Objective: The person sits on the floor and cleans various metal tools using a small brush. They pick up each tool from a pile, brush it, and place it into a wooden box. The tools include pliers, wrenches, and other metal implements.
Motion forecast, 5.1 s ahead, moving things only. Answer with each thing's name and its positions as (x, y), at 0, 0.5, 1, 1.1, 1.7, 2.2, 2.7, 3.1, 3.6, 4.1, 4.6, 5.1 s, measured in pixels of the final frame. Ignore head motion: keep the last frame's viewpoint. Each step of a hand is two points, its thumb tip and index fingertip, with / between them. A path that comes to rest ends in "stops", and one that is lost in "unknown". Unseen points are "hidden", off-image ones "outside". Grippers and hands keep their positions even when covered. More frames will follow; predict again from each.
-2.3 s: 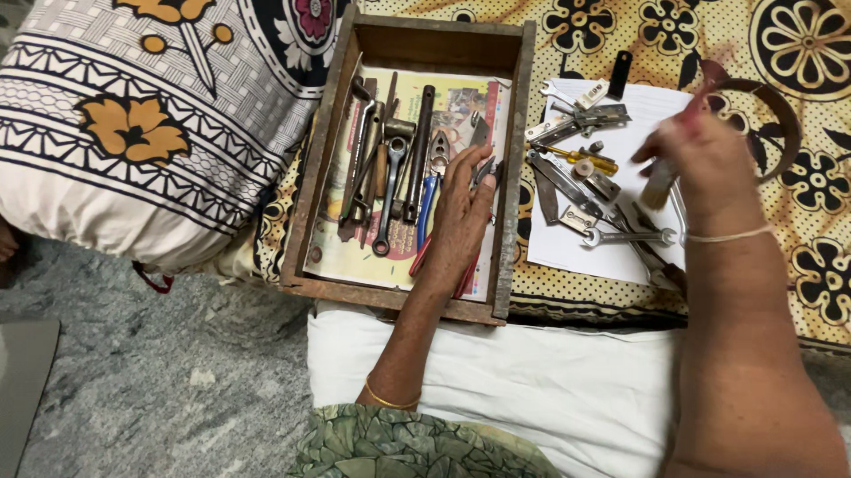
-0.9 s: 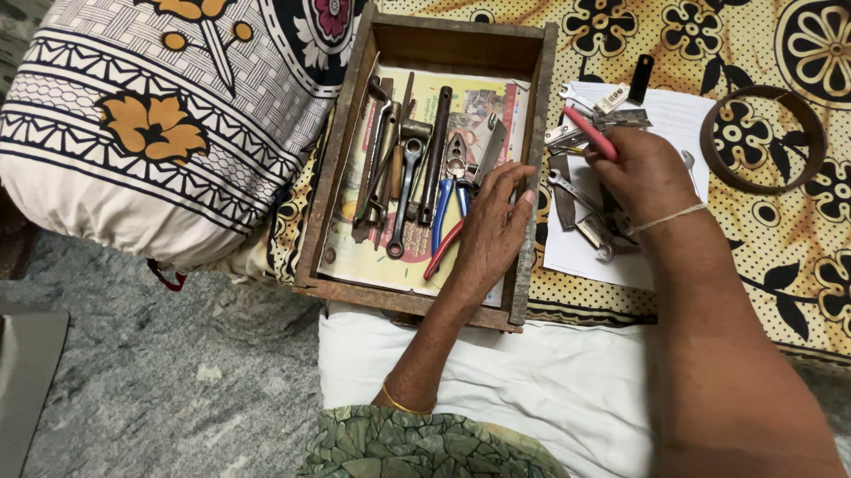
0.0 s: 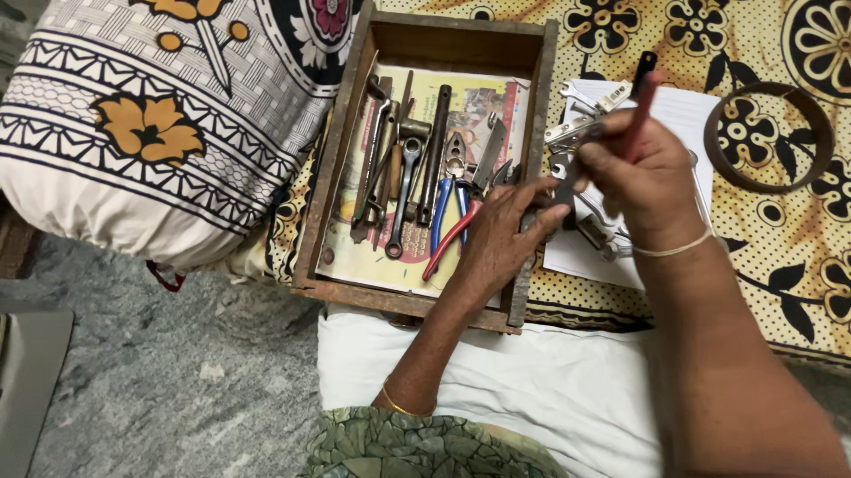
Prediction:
pink-handled brush: (630, 139) (574, 159) (611, 139) (638, 137) (577, 163) (668, 133) (635, 141) (650, 131) (567, 168) (578, 165) (627, 144) (648, 181)
long flat steel strip with hole: (562, 195) (541, 188) (543, 190) (546, 194) (555, 196) (562, 200) (562, 203) (562, 203) (566, 206) (567, 185) (568, 159) (553, 178)
dark flat metal blade: (567, 199) (567, 199) (567, 199) (567, 199) (593, 165) (613, 139) (530, 145) (411, 130) (406, 146) stops
left hand: (557, 209)/(547, 187) (542, 197)/(546, 194) (543, 207)/(544, 193) (545, 207)/(542, 190) (553, 220)/(544, 180) (555, 214)/(556, 183) (509, 181)/(514, 173) (415, 151)/(430, 146) (474, 158)/(461, 132) (520, 182)/(521, 154) (553, 206)/(564, 196) (538, 207)/(542, 182)
right hand: (591, 149)/(593, 136) (555, 192)/(570, 159) (593, 166)/(599, 138) (620, 158)/(631, 134) (565, 193)/(576, 164) (625, 129)/(632, 130) (592, 145)/(582, 139) (612, 130)/(609, 126) (552, 194)/(562, 177) (570, 177)/(579, 175) (591, 156)/(582, 159) (611, 187)/(600, 179)

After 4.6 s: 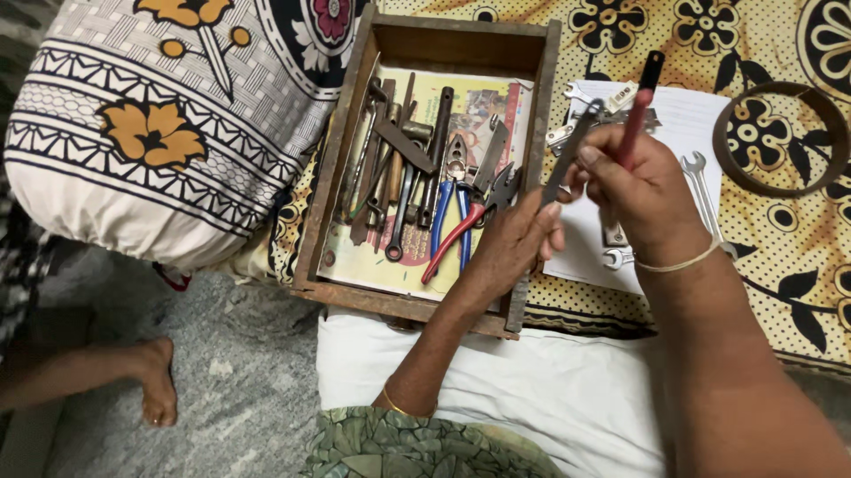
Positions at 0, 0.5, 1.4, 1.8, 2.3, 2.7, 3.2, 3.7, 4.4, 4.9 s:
pink-handled brush: (628, 143) (647, 182) (655, 163) (632, 162) (628, 181) (632, 178) (650, 172) (625, 185) (626, 166) (587, 213)
long flat steel strip with hole: (566, 159) (552, 179) (536, 177) (537, 182) (541, 177) (509, 162) (486, 170) (478, 156) stops
small rectangular metal catch: (626, 195) (626, 195) (626, 195) (626, 195) (626, 195) (626, 195) (626, 195) (624, 199) (544, 194) (537, 189)
left hand: (554, 207)/(566, 197) (539, 208)/(544, 182) (536, 205)/(539, 179) (541, 200)/(542, 180) (543, 198)/(539, 176) (514, 185)/(507, 154) (497, 190)/(489, 144) (516, 182)/(520, 151) (548, 193)/(555, 177) (537, 184)/(549, 171)
right hand: (591, 156)/(582, 159) (609, 188)/(599, 180) (627, 185)/(651, 166) (607, 176)/(621, 149) (617, 207)/(626, 186) (620, 195)/(630, 190) (632, 192)/(646, 181) (614, 207)/(625, 191) (590, 182)/(581, 157) (585, 234)/(589, 216)

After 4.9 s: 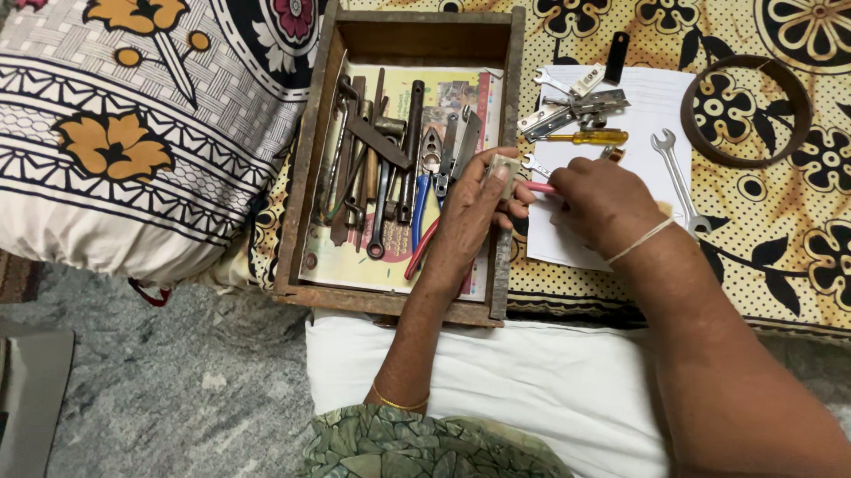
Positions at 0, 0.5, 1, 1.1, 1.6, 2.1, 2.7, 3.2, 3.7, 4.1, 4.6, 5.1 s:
pink-handled brush: (558, 193) (605, 146) (586, 112) (598, 128) (631, 154) (587, 171) (569, 184) (567, 168) (555, 168) (559, 208) (575, 160) (544, 198)
small rectangular metal catch: (504, 173) (507, 183) (493, 178) (492, 175) (491, 173) (492, 176) (474, 182) (480, 181) (482, 181) (479, 177) (479, 176) (489, 157)
small rectangular metal catch: (570, 198) (555, 184) (510, 182) (509, 179) (499, 185) (486, 191) (467, 196) (474, 198) (473, 199) (469, 196) (463, 194) (480, 178)
left hand: (503, 167)/(516, 154) (500, 164)/(514, 152) (490, 167)/(505, 148) (494, 168)/(503, 149) (485, 163)/(498, 146) (465, 156)/(493, 144) (450, 153)/(483, 146) (456, 155)/(492, 150) (454, 153)/(493, 153) (452, 151)/(487, 148) (441, 144)/(487, 141) (447, 128)/(498, 119)
right hand: (559, 213)/(561, 195) (558, 169)/(562, 144) (549, 134)/(562, 134) (560, 135)/(568, 134) (598, 170)/(590, 158) (538, 183)/(543, 171) (523, 198)/(527, 187) (521, 180)/(528, 168) (510, 176)/(516, 163) (518, 235)/(512, 223) (522, 167)/(527, 159) (536, 212)/(538, 207)

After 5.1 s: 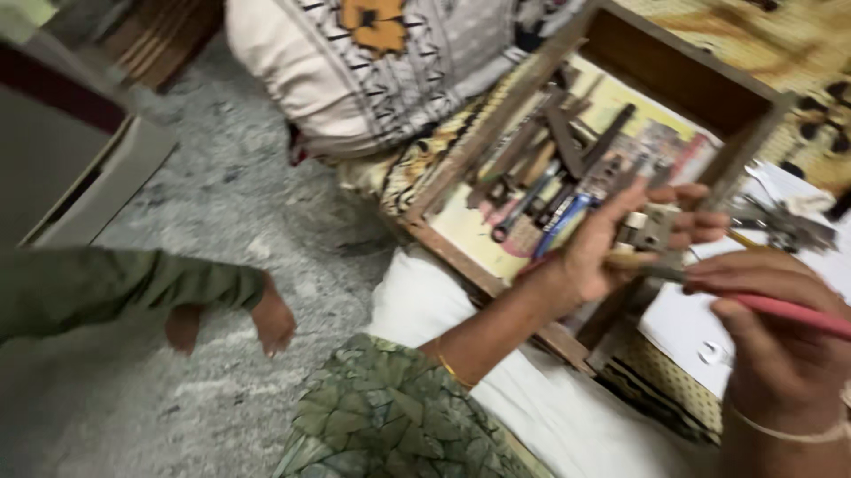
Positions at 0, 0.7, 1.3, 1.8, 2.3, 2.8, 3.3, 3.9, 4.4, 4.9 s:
pink-handled brush: (738, 295) (783, 265) (760, 264) (847, 254) outside (750, 222) (738, 208) (780, 203) (776, 242) (800, 217)
small rectangular metal catch: (656, 223) (640, 221) (628, 219) (598, 187) (631, 158) stops
small rectangular metal catch: (638, 236) (646, 227) (612, 244) (619, 207) (684, 154) stops
long shiny steel hinge: (730, 213) (730, 213) (730, 213) (730, 213) (730, 213) (730, 213) (716, 212) (682, 269) stops
long gray steel hinge: (802, 231) (802, 231) (802, 231) (802, 231) (802, 231) (802, 231) (802, 231) (765, 253) (740, 268) (746, 270)
yellow-handled screwdriver: (780, 247) (780, 247) (780, 247) (780, 247) (780, 247) hidden hidden hidden (716, 285) (724, 285)
left hand: (639, 175)/(695, 196) (644, 198)/(675, 193) (615, 180)/(656, 180) (571, 173)/(593, 171) (580, 167)/(626, 161) (599, 175)/(635, 174) (603, 179)/(634, 178) stops
right hand: (722, 302)/(721, 298) (736, 260)/(747, 257) (704, 245)/(716, 238) outside/(848, 259) outside (723, 230)/(731, 215) (712, 230)/(725, 213) (780, 216)/(784, 192) (763, 263)/(741, 250) (790, 241)/(793, 199)

